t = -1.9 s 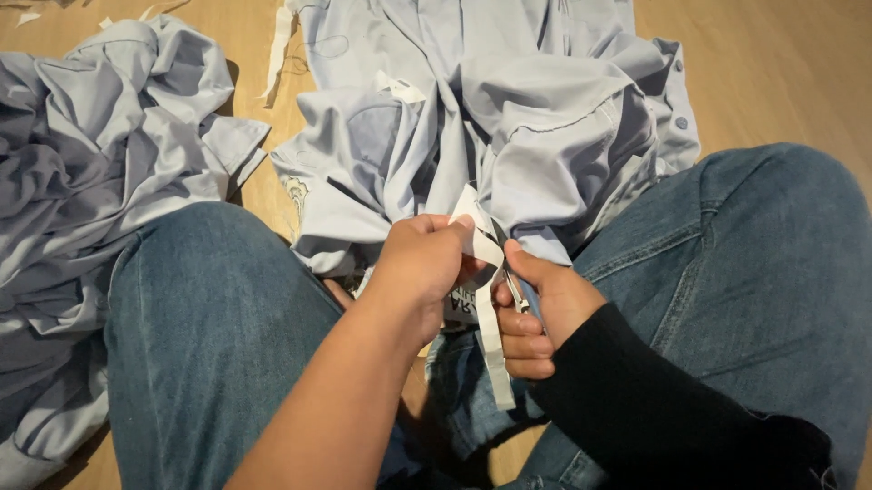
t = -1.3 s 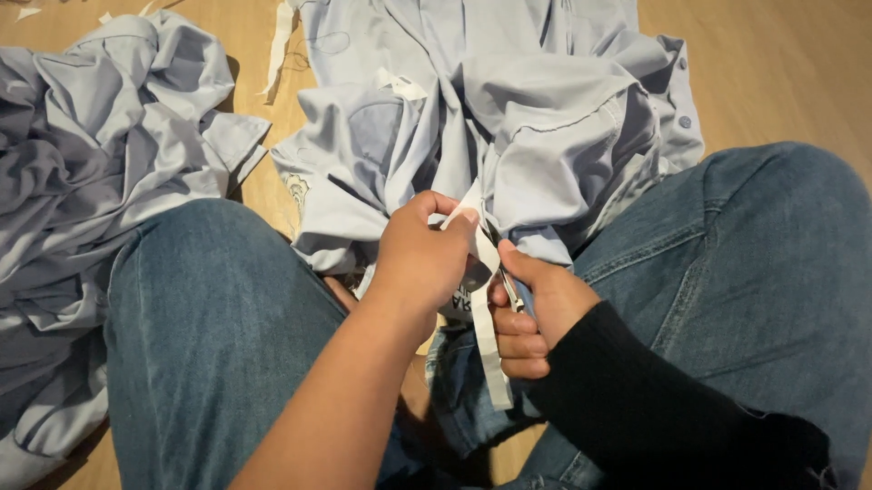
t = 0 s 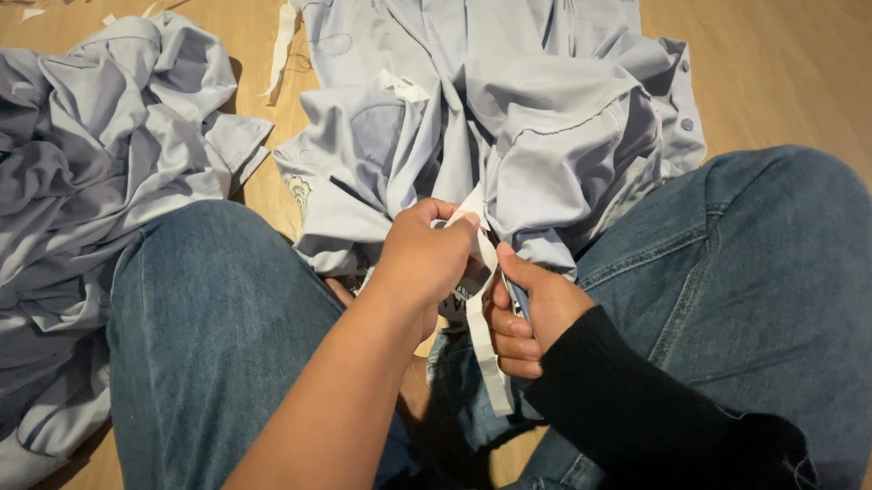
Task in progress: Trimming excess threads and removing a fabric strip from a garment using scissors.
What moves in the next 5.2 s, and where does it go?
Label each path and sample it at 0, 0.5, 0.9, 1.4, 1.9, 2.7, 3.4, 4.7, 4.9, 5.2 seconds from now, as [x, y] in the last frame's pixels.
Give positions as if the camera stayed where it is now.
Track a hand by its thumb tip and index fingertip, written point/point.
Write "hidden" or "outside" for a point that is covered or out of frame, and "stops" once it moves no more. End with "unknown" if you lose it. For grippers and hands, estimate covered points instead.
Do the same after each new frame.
blue-handled thread snips: [510, 278] [513, 274] [513, 278] [501, 241] [500, 241] [514, 269] stops
long white fabric strip: [481, 332] [503, 325] [502, 324] [520, 325] [530, 328] [525, 345] [538, 354] [503, 344] [507, 345] [510, 347]
left hand: [466, 220]/[472, 224] [473, 220]/[480, 221] [479, 221]/[482, 221] [475, 222]/[475, 221] [472, 222]/[467, 221] [481, 240]/[483, 240] [487, 214]/[482, 223] [477, 216]/[471, 228] [476, 214]/[468, 227] [473, 222]/[471, 233]
right hand: [501, 243]/[498, 301] [500, 229]/[490, 286] [504, 234]/[497, 294] [508, 227]/[497, 289] [507, 230]/[500, 292] [504, 233]/[519, 305] [506, 227]/[516, 293] [505, 235]/[513, 290] stops

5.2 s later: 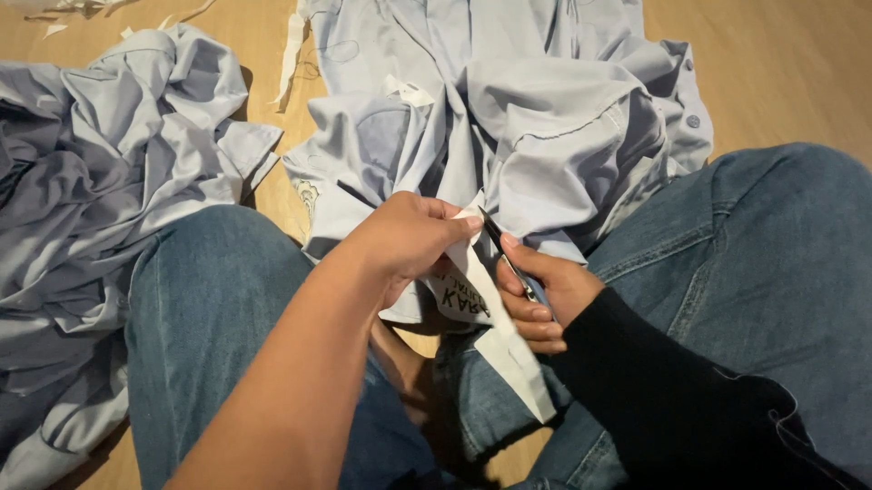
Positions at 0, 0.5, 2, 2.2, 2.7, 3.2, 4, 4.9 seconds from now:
blue-handled thread snips: [515, 265] [515, 264] [511, 256] [508, 255] [515, 276] [512, 271] [536, 265] [531, 162]
long white fabric strip: [512, 348] [497, 347] [552, 349] [550, 353] [535, 359] [521, 361] [539, 368] [617, 305]
left hand: [474, 225]/[473, 235] [463, 229]/[473, 236] [466, 220]/[478, 225] [464, 225]/[480, 228] [470, 236]/[483, 236] [474, 244]/[489, 241] [476, 248]/[488, 257] [533, 253]/[520, 232]
right hand: [508, 232]/[511, 288] [504, 236]/[514, 288] [512, 238]/[513, 296] [508, 240]/[520, 300] [508, 242]/[524, 304] [506, 242]/[507, 288] [526, 229]/[525, 291] [524, 162]/[531, 208]

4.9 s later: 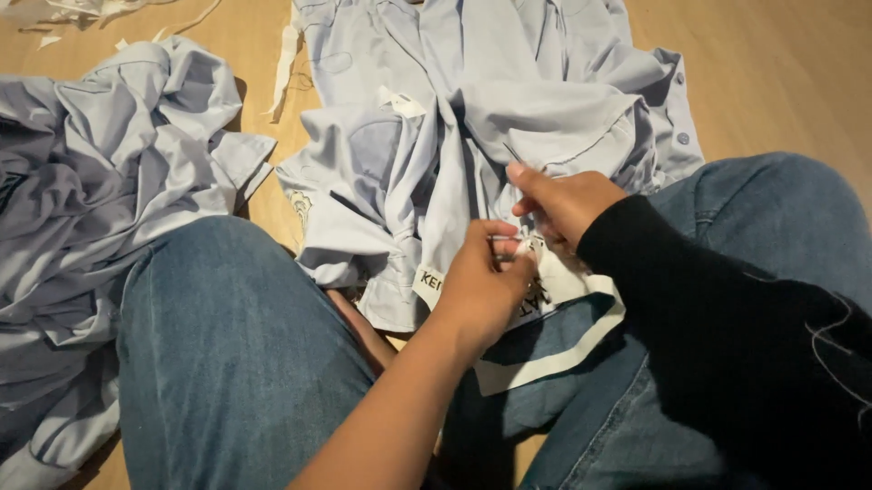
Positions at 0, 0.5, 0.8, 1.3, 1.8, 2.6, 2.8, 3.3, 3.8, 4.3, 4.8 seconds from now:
blue-handled thread snips: [523, 170] [481, 187] [508, 172] [510, 203] [504, 161] [509, 201] [527, 188] [502, 199] [487, 181] [512, 200] [527, 193]
light blue shirt with lettering: [488, 150] [490, 148] [490, 144] [483, 143] [439, 85] [459, 102] [470, 103] [462, 111] stops
long white fabric strip: [609, 310] [611, 300] [633, 277] [625, 301] [603, 309] [552, 357] [559, 356] [537, 371] [549, 370] [553, 375] [543, 357]
left hand: [526, 260]/[513, 239] [528, 282]/[510, 276] [488, 237]/[478, 238] [436, 295]/[435, 280] [359, 231]/[351, 184] [449, 243]/[445, 250] [432, 235]/[441, 229] [413, 213]/[417, 206] [420, 209]/[424, 209] [429, 202]/[433, 194] [434, 202]/[432, 183]
right hand: [516, 170]/[524, 215] [465, 218]/[484, 235] [495, 219]/[514, 209] [513, 256]/[518, 232] [490, 212]/[497, 195] [469, 228]/[487, 223] [476, 226]/[504, 214] [467, 239]/[479, 230] [460, 225]/[477, 215] [463, 220]/[491, 220] [468, 237]/[500, 224]

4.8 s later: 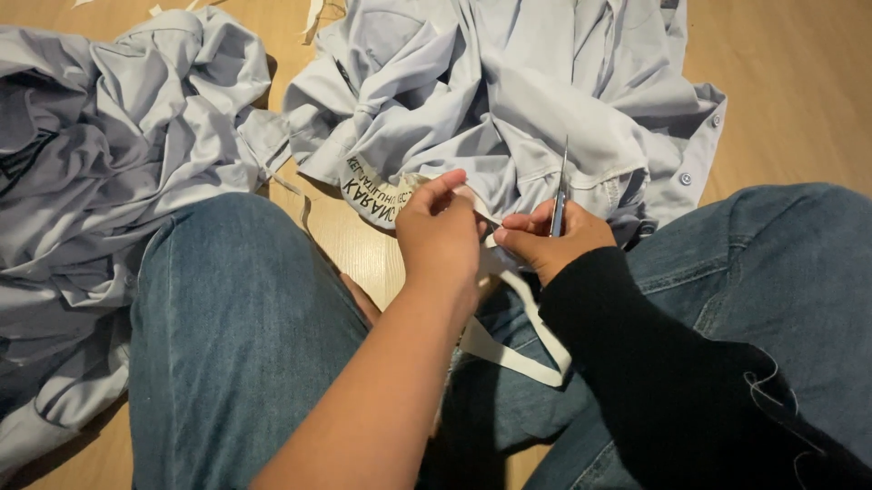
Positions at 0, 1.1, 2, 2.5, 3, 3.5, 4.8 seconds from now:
blue-handled thread snips: [561, 196] [537, 233] [526, 230] stops
long white fabric strip: [560, 365] [557, 372] [572, 367] [534, 369] [513, 370] stops
left hand: [467, 196]/[466, 177] [471, 214]/[437, 171] [475, 211]/[438, 166] [477, 213]/[443, 168] [474, 215]/[441, 172] [479, 213]/[446, 171] [476, 213]/[446, 165]
right hand: [495, 236]/[529, 225] [529, 202]/[517, 271] [521, 203]/[527, 261] [517, 202]/[525, 259] [518, 200]/[529, 254] stops

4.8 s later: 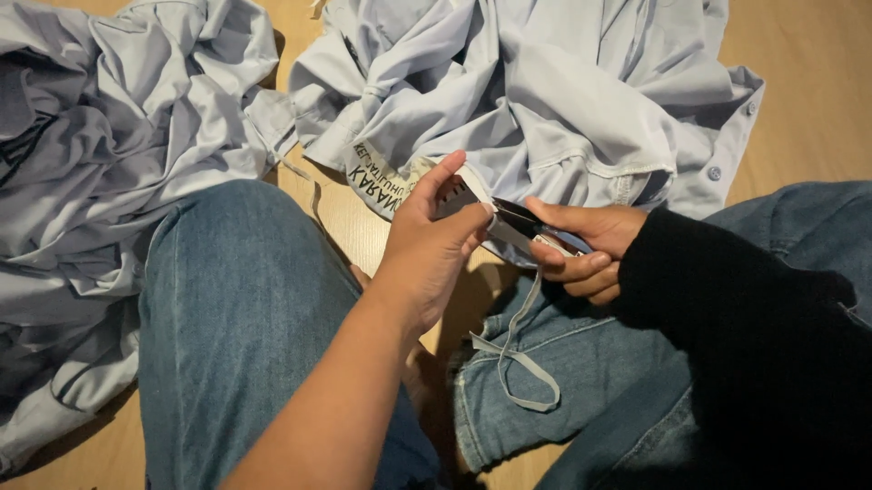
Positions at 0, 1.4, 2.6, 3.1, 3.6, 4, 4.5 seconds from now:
blue-handled thread snips: [538, 230] [531, 241] [522, 253] [520, 255] [517, 251] stops
left hand: [493, 213]/[461, 158] [487, 212]/[458, 166] [483, 233]/[459, 179] [486, 240]/[462, 181] [487, 252]/[470, 188] [483, 215]/[471, 184] [478, 209]/[466, 180]
right hand: [532, 198]/[551, 254] [530, 206]/[541, 268] [516, 214]/[526, 278] [514, 214]/[520, 281] [510, 211]/[515, 275] stops

